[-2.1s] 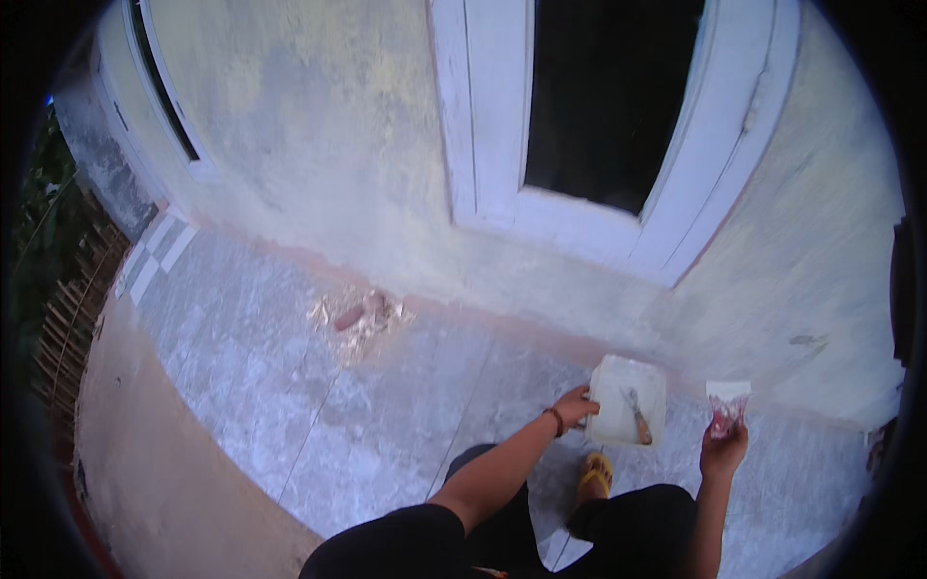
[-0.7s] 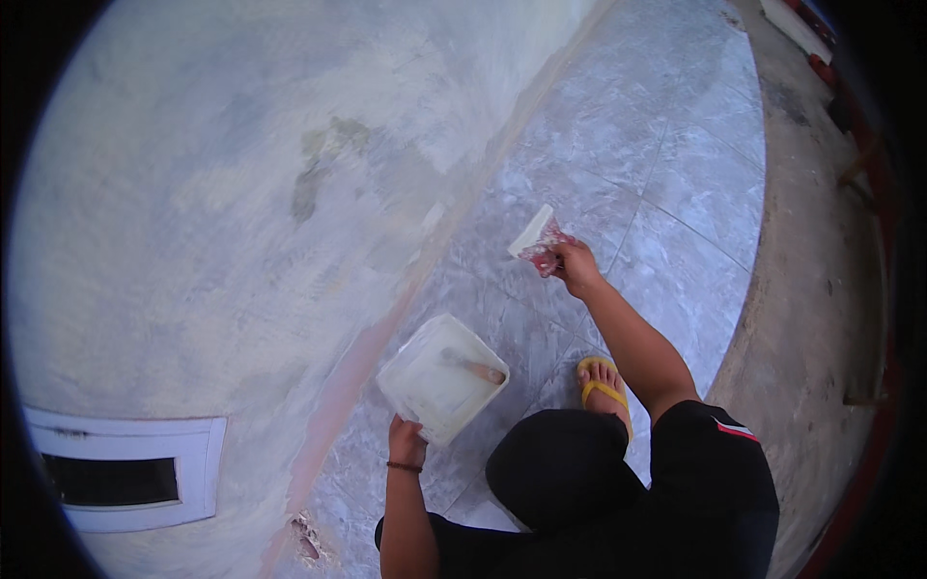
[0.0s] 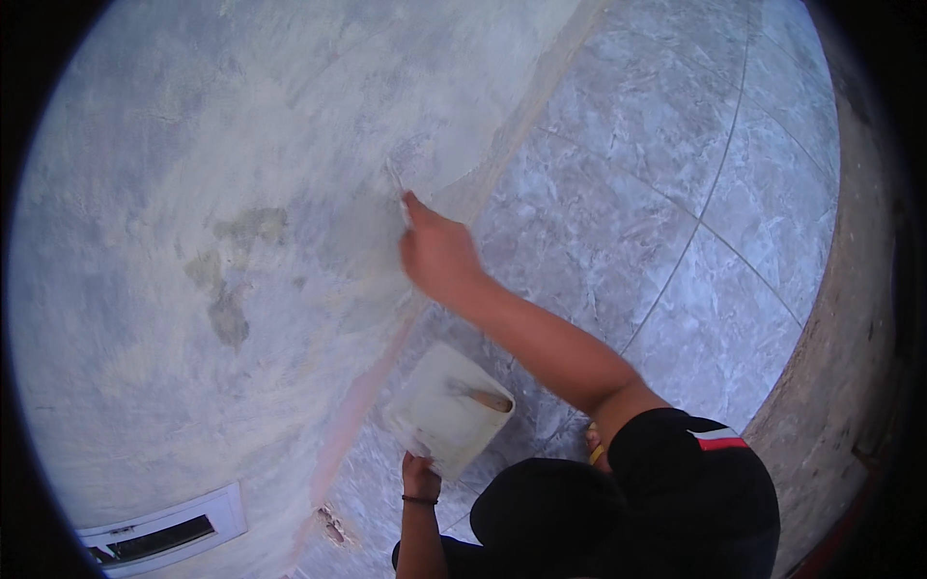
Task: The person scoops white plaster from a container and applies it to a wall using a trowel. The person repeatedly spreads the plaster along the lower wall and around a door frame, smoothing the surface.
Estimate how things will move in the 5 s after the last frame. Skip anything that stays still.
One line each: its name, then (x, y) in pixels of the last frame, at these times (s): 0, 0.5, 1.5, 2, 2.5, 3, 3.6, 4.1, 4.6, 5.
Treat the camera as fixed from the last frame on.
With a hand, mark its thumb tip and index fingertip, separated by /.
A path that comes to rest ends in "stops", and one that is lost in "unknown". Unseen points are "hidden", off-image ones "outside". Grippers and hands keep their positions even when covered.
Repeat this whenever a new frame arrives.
white square plastic plaster container: (448, 410) (454, 408) (453, 415) (457, 412) (444, 401) (410, 479) hidden hidden hidden hidden
wide red plaster scraper: (400, 195) (424, 217) (438, 188) (409, 191) (417, 254) outside hidden hidden hidden hidden
small wooden-handled putty knife: (481, 395) (486, 397) (484, 403) (487, 400) (472, 391) (457, 463) hidden hidden hidden hidden
left hand: (427, 458)/(426, 427) (429, 459)/(427, 429) (431, 461)/(430, 433) (434, 457)/(434, 431) (423, 447)/(421, 422) (396, 547)/(391, 513) unknown
right hand: (416, 233)/(411, 197) (436, 229)/(434, 199) (436, 201)/(442, 173) (411, 207)/(413, 173) (432, 262)/(427, 243) outside/(561, 555) unknown

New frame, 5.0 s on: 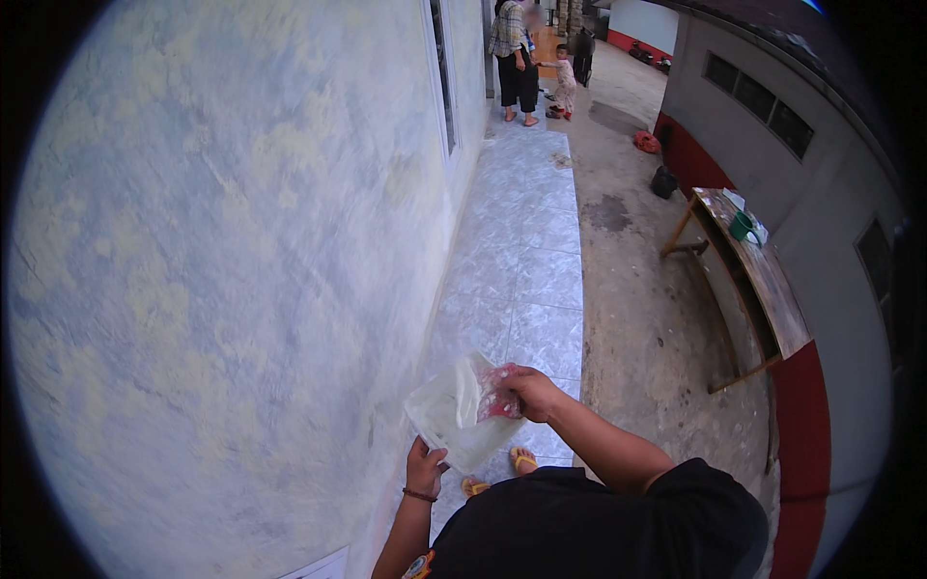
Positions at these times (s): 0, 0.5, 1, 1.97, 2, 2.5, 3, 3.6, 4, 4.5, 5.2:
white square plastic plaster container: (461, 414) (457, 415) (485, 366) (474, 334) (475, 332) (485, 313) (490, 310) (491, 318) (497, 329) (493, 329) (485, 312)
wide red plaster scraper: (484, 392) (487, 383) (522, 317) (491, 281) (493, 278) (503, 264) (507, 261) (510, 261) (515, 268) (512, 260) (507, 251)
small wooden-handled putty knife: hidden hidden hidden hidden hidden hidden hidden hidden (491, 311) (503, 307) (497, 292)
left hand: (442, 453)/(436, 428) (441, 448)/(437, 427) (478, 401)/(470, 382) (472, 365)/(460, 348) (474, 362)/(462, 346) (496, 346)/(480, 333) (501, 342)/(485, 330) (514, 352)/(507, 342) (513, 359)/(494, 353) (506, 358)/(489, 353) (498, 345)/(482, 336)
right hand: (495, 384)/(486, 379) (500, 371)/(490, 366) (536, 304)/(523, 304) (499, 269)/(490, 268) (501, 267)/(491, 265) (511, 251)/(500, 255) (514, 249)/(504, 253) (517, 249)/(504, 253) (521, 254)/(509, 261) (519, 246)/(506, 253) (515, 238)/(503, 243)

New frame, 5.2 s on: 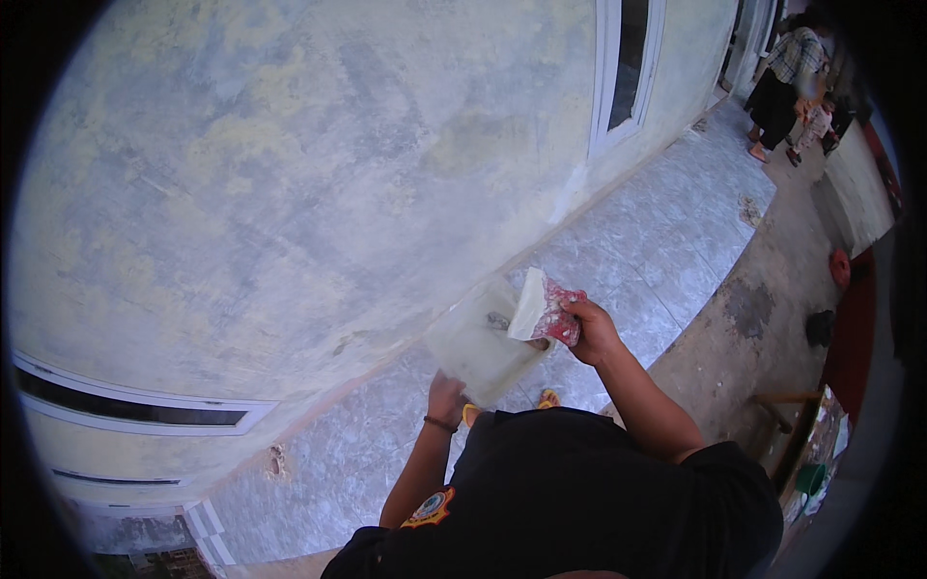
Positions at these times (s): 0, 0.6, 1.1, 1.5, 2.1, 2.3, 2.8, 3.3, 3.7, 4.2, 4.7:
white square plastic plaster container: (485, 342) (480, 286) (477, 238) (475, 243) (475, 243) (478, 242) (477, 235) (470, 235) (479, 233) (488, 224) (478, 224)
wide red plaster scraper: (543, 310) (540, 229) (553, 145) (526, 102) (506, 114) (551, 108) (497, 108) (566, 100) (552, 58) (534, 35) (538, 44)
small wooden-handled putty knife: (517, 330) (508, 278) (506, 232) (500, 237) (501, 238) (503, 237) (503, 231) (498, 231) (506, 227) (510, 215) (505, 211)
left hand: (460, 384)/(463, 359) (448, 325)/(452, 301) (453, 272)/(454, 255) (454, 277)/(452, 262) (450, 272)/(451, 258) (451, 271)/(452, 258) (450, 266)/(451, 251) (447, 268)/(449, 252) (461, 272)/(460, 259) (476, 258)/(473, 250) (470, 262)/(466, 256)
right hand: (565, 304)/(552, 295) (564, 221)/(551, 213) (566, 145)/(560, 142) (522, 112)/(532, 97) (511, 120)/(513, 115) (553, 113)/(554, 114) (503, 120)/(500, 105) (578, 104)/(573, 102) (565, 59)/(559, 54) (550, 35)/(541, 30) (554, 41)/(548, 35)

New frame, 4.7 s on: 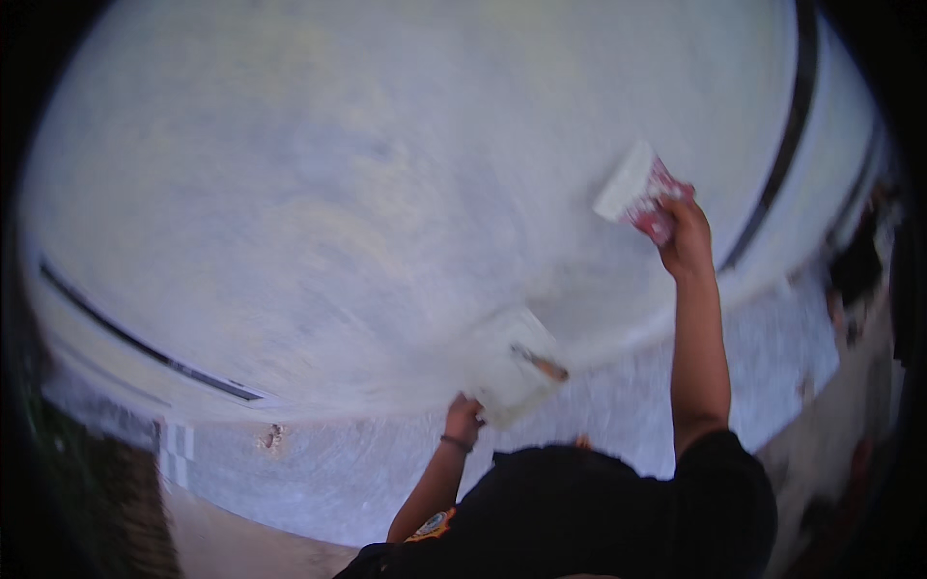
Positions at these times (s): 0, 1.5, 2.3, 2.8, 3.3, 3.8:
white square plastic plaster container: (507, 365) (573, 428) (577, 432) stops
wide red plaster scraper: (642, 193) (614, 368) (634, 349) (628, 346) (620, 337) (615, 355)
small wooden-handled putty knife: (540, 362) (586, 430) stops
left hand: (481, 402)/(481, 393) (552, 441)/(553, 432) (556, 440)/(557, 434) (559, 440)/(559, 432) stops
right hand: (662, 197)/(659, 182) (622, 369)/(621, 365) (643, 350)/(641, 346) (637, 344)/(634, 341) (618, 325)/(622, 325) (623, 350)/(620, 346)

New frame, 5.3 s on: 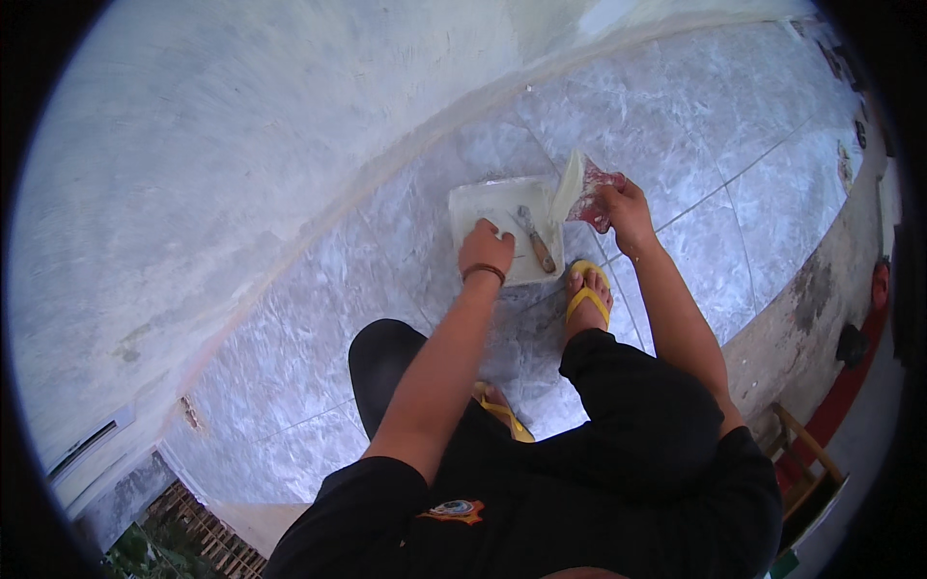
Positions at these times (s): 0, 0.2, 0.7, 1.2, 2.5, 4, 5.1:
white square plastic plaster container: (505, 230) (505, 230) (505, 230) (506, 236) (507, 229) (493, 211) (479, 184)
wide red plaster scraper: (582, 191) (574, 192) (571, 210) (530, 219) (532, 222) (522, 202) (504, 184)
small wooden-handled putty knife: (536, 242) (536, 241) (508, 243) (480, 251) (467, 238) (458, 233) (452, 225)
left hand: (508, 231)/(493, 234) (536, 246)/(523, 257) (507, 257)/(485, 258) (471, 260)/(444, 251) (481, 255)/(457, 253) (469, 243)/(453, 232) (458, 226)/(454, 223)
right hand: (599, 189)/(594, 185) (588, 186)/(582, 183) (579, 203)/(576, 207) (532, 220)/(538, 217) (531, 220)/(535, 221) (537, 195)/(531, 192) (528, 177)/(516, 172)

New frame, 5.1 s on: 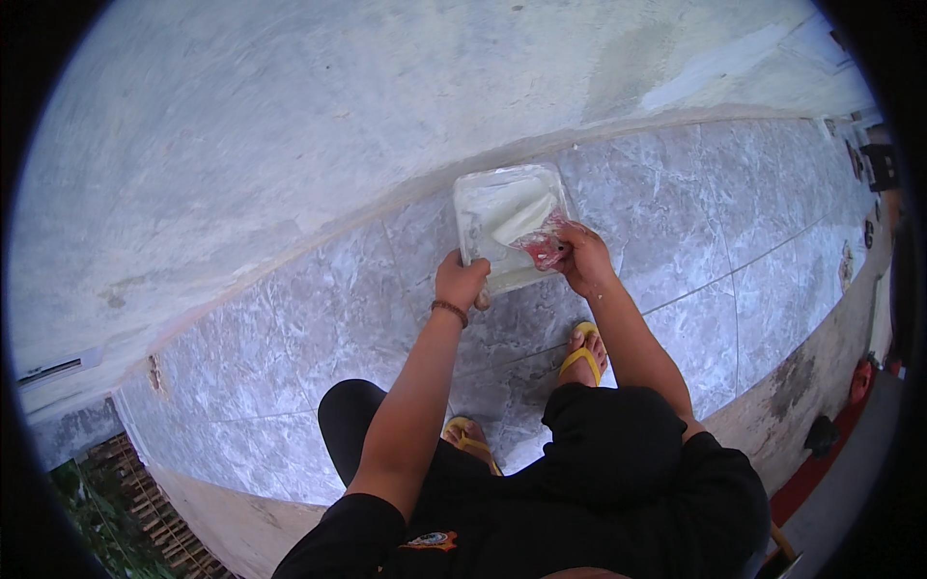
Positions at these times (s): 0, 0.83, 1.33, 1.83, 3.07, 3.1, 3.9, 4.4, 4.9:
white square plastic plaster container: (511, 227) (504, 237) (499, 250) (512, 249) (488, 260) (488, 260) (498, 251) (505, 247) (507, 253)
wide red plaster scraper: (536, 233) (621, 68) (565, 135) (673, 35) (563, 159) (560, 156) (616, 145) (658, 67) (666, 104)
small wooden-handled putty knife: (477, 261) (467, 269) (462, 274) (473, 267) (449, 284) (449, 284) (455, 268) (463, 261) (468, 261)
left hand: (483, 263)/(477, 259) (474, 272)/(472, 268) (469, 283)/(463, 277) (478, 279)/(476, 274) (456, 297)/(454, 290) (456, 297)/(453, 291) (464, 289)/(461, 279) (470, 281)/(468, 273) (471, 284)/(470, 274)
right hand: (561, 232)/(549, 224) (654, 76)/(630, 73) (584, 126)/(572, 122) (721, 63)/(692, 39) (584, 158)/(570, 155) (580, 154)/(566, 151) (641, 157)/(625, 142) (693, 70)/(676, 57) (695, 106)/(676, 104)

